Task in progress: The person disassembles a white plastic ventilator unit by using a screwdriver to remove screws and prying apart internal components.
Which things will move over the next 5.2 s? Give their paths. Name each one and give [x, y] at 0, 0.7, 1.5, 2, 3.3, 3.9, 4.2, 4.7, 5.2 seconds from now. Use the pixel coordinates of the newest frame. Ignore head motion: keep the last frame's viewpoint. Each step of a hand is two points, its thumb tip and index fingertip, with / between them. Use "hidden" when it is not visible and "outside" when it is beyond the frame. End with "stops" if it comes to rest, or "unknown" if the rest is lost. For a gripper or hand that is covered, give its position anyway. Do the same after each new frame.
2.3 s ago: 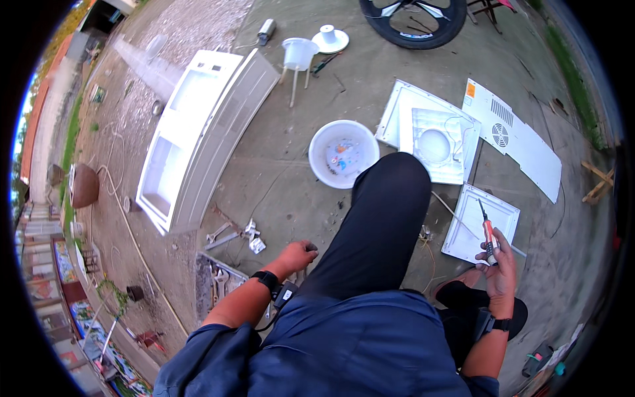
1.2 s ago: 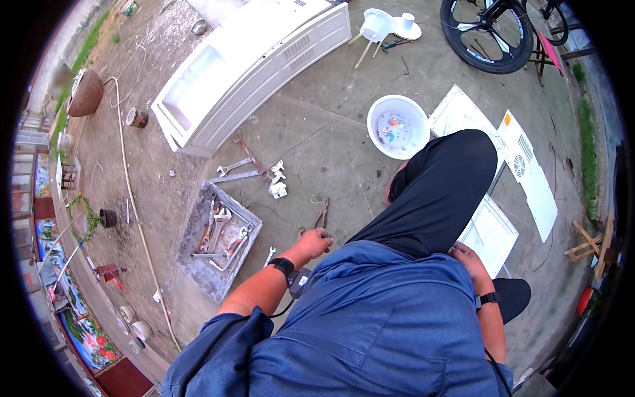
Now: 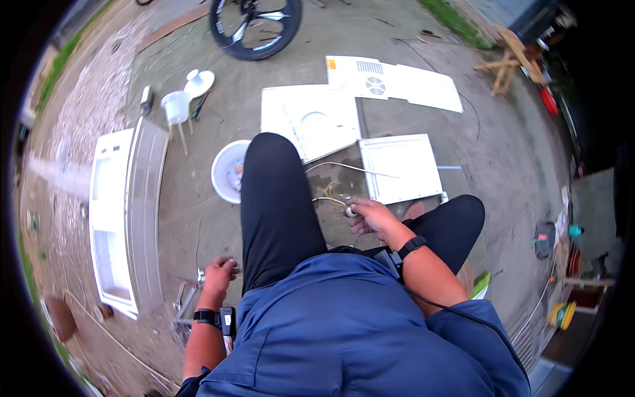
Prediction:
orange-handled screwdriver: [350, 211] [497, 222] [413, 283] [411, 288] [403, 295] hidden hidden hidden hidden
left hand: [231, 261]/[233, 259] [278, 111]/[277, 105] [270, 103]/[266, 98] [272, 102]/[265, 95] [298, 111]/[293, 106] [266, 120]/[265, 112] [263, 123]/[261, 114] [231, 126]/[231, 123] [230, 126]/[230, 123]
right hand: [354, 203]/[346, 203] [504, 221]/[498, 216] [396, 282]/[394, 281] [391, 288]/[389, 288] [428, 261]/[430, 258] [520, 170]/[517, 164] [469, 139]/[466, 143] [405, 203]/[407, 207] [405, 198]/[412, 198]

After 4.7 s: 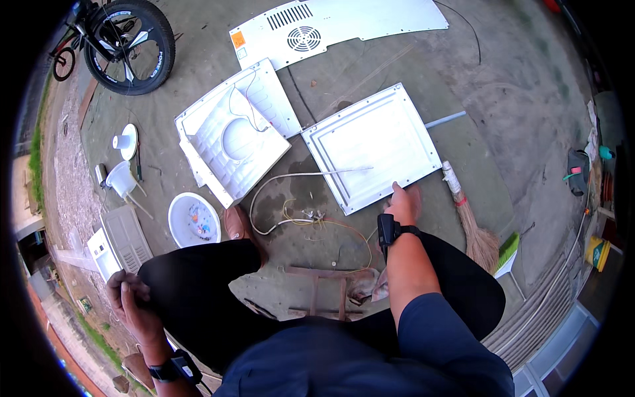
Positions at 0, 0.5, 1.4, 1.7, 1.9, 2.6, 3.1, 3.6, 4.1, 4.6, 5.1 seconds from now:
white door panel with pink rose print: [372, 148] [378, 146] [426, 86] [361, 79] [341, 84] [335, 61] [340, 106] [359, 55] [359, 43] [362, 41] [352, 43]
left hand: [121, 283]/[121, 271] [121, 281]/[122, 270] [160, 224]/[155, 196] [221, 134]/[214, 109] [222, 132]/[233, 112] [219, 124]/[220, 114] [280, 161]/[285, 139] [308, 175]/[274, 124] [218, 118]/[210, 116] [183, 118]/[207, 94] [178, 126]/[199, 95]
right hand: [393, 183]/[399, 185] [391, 180]/[402, 173] [502, 127]/[496, 116] [473, 138]/[462, 113] [451, 131]/[446, 105] [429, 99]/[443, 77] [418, 79]/[371, 73] [440, 121]/[436, 71] [493, 141]/[475, 71] [532, 144]/[517, 77] [527, 122]/[507, 68]

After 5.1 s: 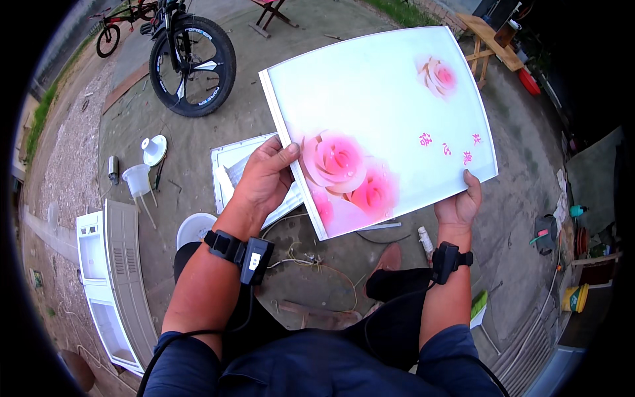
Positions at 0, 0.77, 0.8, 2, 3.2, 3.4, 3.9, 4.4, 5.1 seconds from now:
white door panel with pink rose print: [379, 132] [380, 133] [380, 133] [369, 171] [375, 141] [377, 142] [373, 163] [376, 189] [397, 166]
left hand: [297, 143]/[303, 133] [299, 147]/[304, 140] [299, 147]/[303, 139] [310, 197]/[324, 182] [289, 175]/[286, 143] [286, 171]/[277, 140] [183, 127]/[168, 112] [178, 256]/[177, 253] [208, 302]/[206, 298]

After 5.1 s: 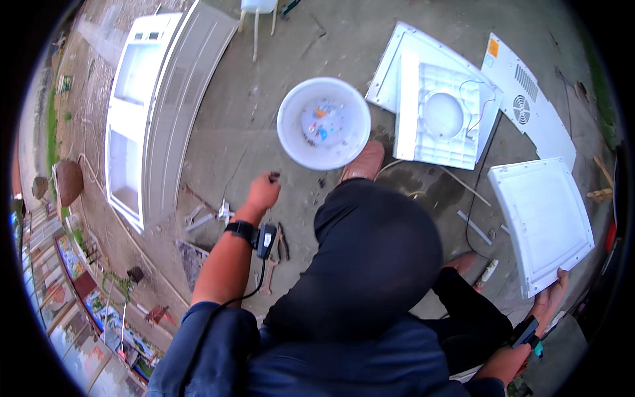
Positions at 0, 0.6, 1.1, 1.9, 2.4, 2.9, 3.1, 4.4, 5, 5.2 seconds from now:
orange-handled screwdriver: hidden hidden [408, 316] [408, 316] [408, 316] hidden hidden hidden hidden [391, 324]
white door panel with pink rose print: [543, 223] [554, 231] [546, 272] [522, 345] [494, 343] [556, 325] [560, 298] [542, 224] [537, 229] [536, 230]
left hand: [275, 183]/[273, 174] [240, 183]/[241, 174] [430, 6]/outside [551, 117]/[540, 88] [561, 234]/[558, 200] [560, 312]/[562, 294] [560, 296]/[563, 281] [546, 238]/[540, 208] [545, 240]/[538, 214] [545, 242]/[537, 215]
right hand: [560, 267]/[557, 256] [569, 289]/[570, 273] [550, 319]/[553, 307] [525, 370]/[536, 360] [481, 367]/[487, 361] [524, 352]/[538, 334] [517, 333]/[525, 312] [383, 296]/[383, 299] [371, 312]/[368, 314] [376, 314]/[373, 316]

